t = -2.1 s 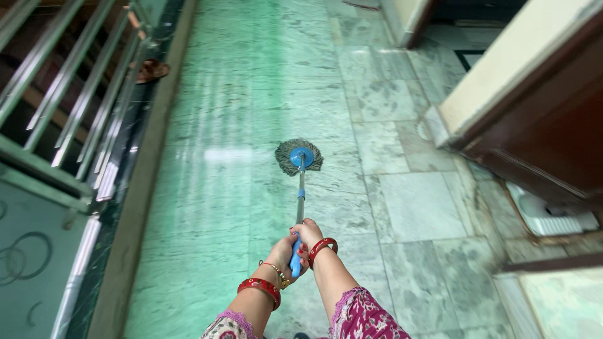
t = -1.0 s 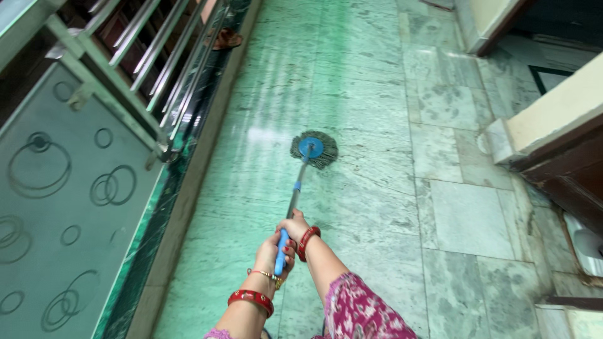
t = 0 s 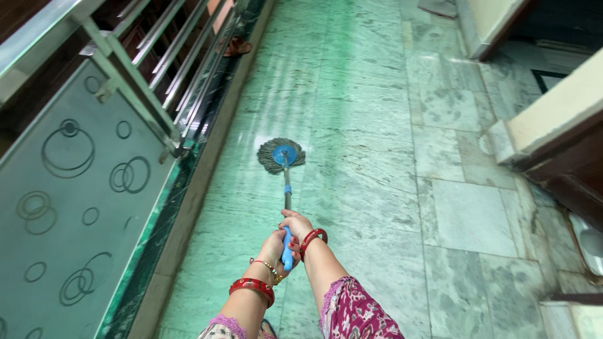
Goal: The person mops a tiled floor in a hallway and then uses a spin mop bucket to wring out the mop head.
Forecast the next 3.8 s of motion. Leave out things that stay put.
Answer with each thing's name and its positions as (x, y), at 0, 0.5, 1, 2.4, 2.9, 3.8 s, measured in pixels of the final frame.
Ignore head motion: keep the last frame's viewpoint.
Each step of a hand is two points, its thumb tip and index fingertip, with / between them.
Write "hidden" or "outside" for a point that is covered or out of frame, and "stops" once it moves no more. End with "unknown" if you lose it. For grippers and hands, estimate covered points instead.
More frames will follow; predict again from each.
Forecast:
blue spin mop with steel handle: (287, 189) (368, 219) (378, 224) (266, 228) (355, 249) (308, 252)
left hand: (284, 228)/(291, 234) (354, 253)/(356, 264) (351, 257)/(353, 264) (266, 276)/(270, 286) (339, 292)/(341, 308) (286, 299)/(293, 309)
right hand: (283, 224)/(283, 209) (353, 249)/(354, 236) (350, 253)/(356, 244) (263, 274)/(261, 254) (337, 289)/(338, 271) (289, 289)/(304, 270)

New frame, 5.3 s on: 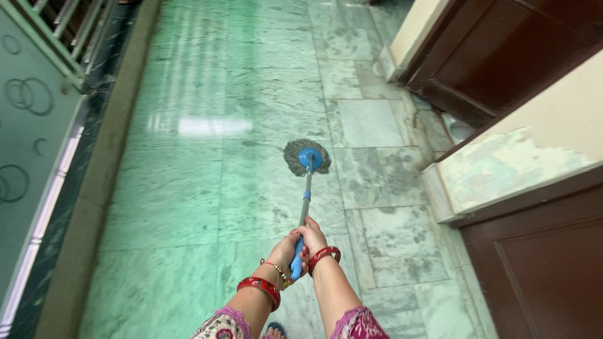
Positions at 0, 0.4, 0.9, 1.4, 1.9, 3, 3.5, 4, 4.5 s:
blue spin mop with steel handle: (307, 196) (321, 196) (224, 194) (158, 216) (217, 233) (274, 249) (171, 250) (166, 266) (261, 274)
left hand: (298, 233)/(302, 245) (310, 231)/(313, 237) (219, 237)/(227, 242) (173, 263)/(179, 267) (218, 281)/(222, 289) (246, 294)/(251, 306) (167, 310)/(179, 317) (192, 316)/(202, 325) (257, 325)/outside
right hand: (299, 232)/(305, 218) (307, 226)/(312, 221) (215, 235)/(230, 216) (166, 263)/(178, 236) (212, 277)/(223, 253) (250, 287)/(265, 273) (167, 306)/(186, 274) (185, 317)/(183, 290) (254, 325)/(256, 298)

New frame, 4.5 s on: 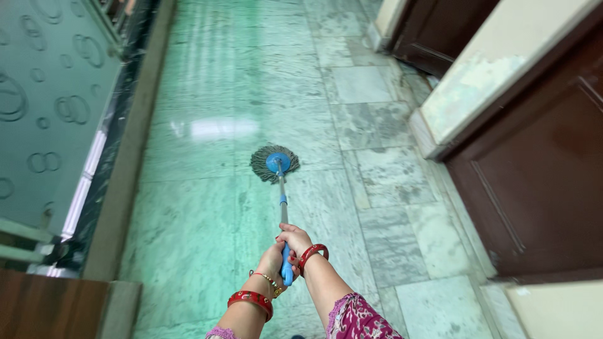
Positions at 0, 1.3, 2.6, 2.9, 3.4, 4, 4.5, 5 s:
blue spin mop with steel handle: (283, 200) (222, 203) (297, 224) (332, 237) (320, 217) (263, 192) (297, 173) (327, 179)
left hand: (284, 240)/(288, 250) (219, 244)/(227, 248) (292, 271)/(296, 282) (320, 279)/(322, 293) (303, 256)/(309, 263) (255, 192)/(263, 200) (286, 156)/(299, 171) (299, 201)/(287, 182)
right hand: (281, 238)/(280, 223) (215, 242)/(227, 227) (291, 269)/(297, 250) (317, 275)/(325, 258) (303, 251)/(308, 246) (260, 183)/(266, 194) (294, 173)/(291, 175) (341, 152)/(345, 156)

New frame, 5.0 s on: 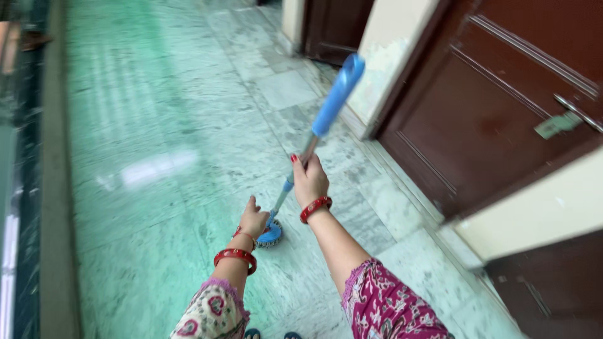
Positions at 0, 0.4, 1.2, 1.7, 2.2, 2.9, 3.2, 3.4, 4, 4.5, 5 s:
blue spin mop with steel handle: (288, 186) (374, 212) (549, 338) outside outside outside hidden hidden hidden hidden hidden
left hand: (268, 213)/(251, 197) (359, 242)/(350, 238) (528, 323)/(521, 326) (576, 325)/(551, 333) outside unknown
right hand: (295, 156)/(300, 159) (410, 166)/(411, 164) (579, 326)/outside outside outside outside outside outside unknown

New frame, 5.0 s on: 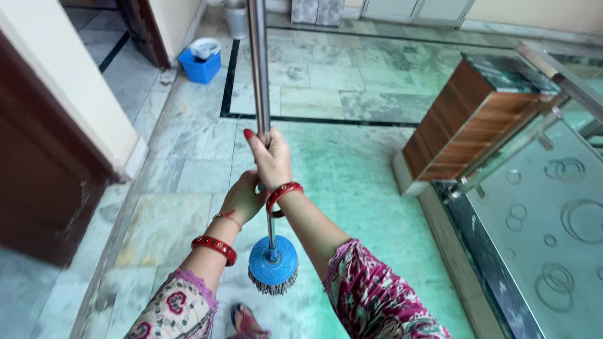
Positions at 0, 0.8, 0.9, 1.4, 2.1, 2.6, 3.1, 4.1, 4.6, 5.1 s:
blue spin mop with steel handle: (265, 174) (245, 112) (233, 141) (156, 186) (116, 109) (146, 122) (124, 105) (152, 157) (96, 138) (138, 173)
left hand: (271, 190)/(262, 180) (264, 148)/(251, 131) (253, 155)/(241, 146) (183, 195)/(171, 194) (148, 138)/(136, 139) (142, 125)/(115, 91) (122, 78)/(109, 75) (152, 139)/(145, 141) (95, 106)/(105, 119) (135, 153)/(138, 163)
right hand: (249, 130)/(261, 144) (248, 194)/(247, 185) (237, 205)/(238, 203) (196, 182)/(184, 163) (60, 52)/(63, 46) (152, 148)/(146, 138) (112, 108)/(106, 101) (149, 179)/(141, 169) (97, 159)/(94, 152) (136, 193)/(129, 187)

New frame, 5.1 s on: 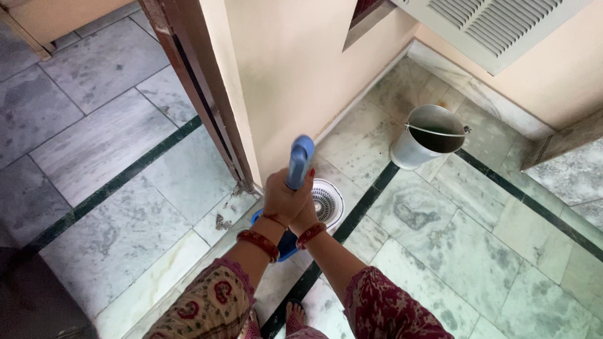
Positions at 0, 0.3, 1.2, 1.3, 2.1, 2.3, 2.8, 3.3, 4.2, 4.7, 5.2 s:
blue spin mop with steel handle: (296, 184) (296, 178) (298, 186) (298, 202) (298, 166) (302, 177) (293, 156) (288, 153) (302, 168) (307, 143) (325, 144)
left hand: (310, 178)/(303, 184) (311, 182)/(308, 168) (311, 180)/(304, 180) (311, 197)/(304, 197) (316, 157)/(312, 160) (318, 170)/(312, 168) (311, 156)/(310, 149) (306, 144)/(308, 151) (321, 161)/(314, 159) (330, 135)/(324, 142) (316, 168)/(318, 148)
right hand: (280, 190)/(280, 179) (280, 189)/(279, 180) (276, 201)/(282, 188) (279, 211)/(281, 195) (293, 163)/(284, 157) (293, 177)/(288, 169) (282, 162)/(290, 145) (277, 154)/(278, 145) (293, 172)/(297, 159) (297, 156)/(300, 149) (316, 142)/(326, 144)

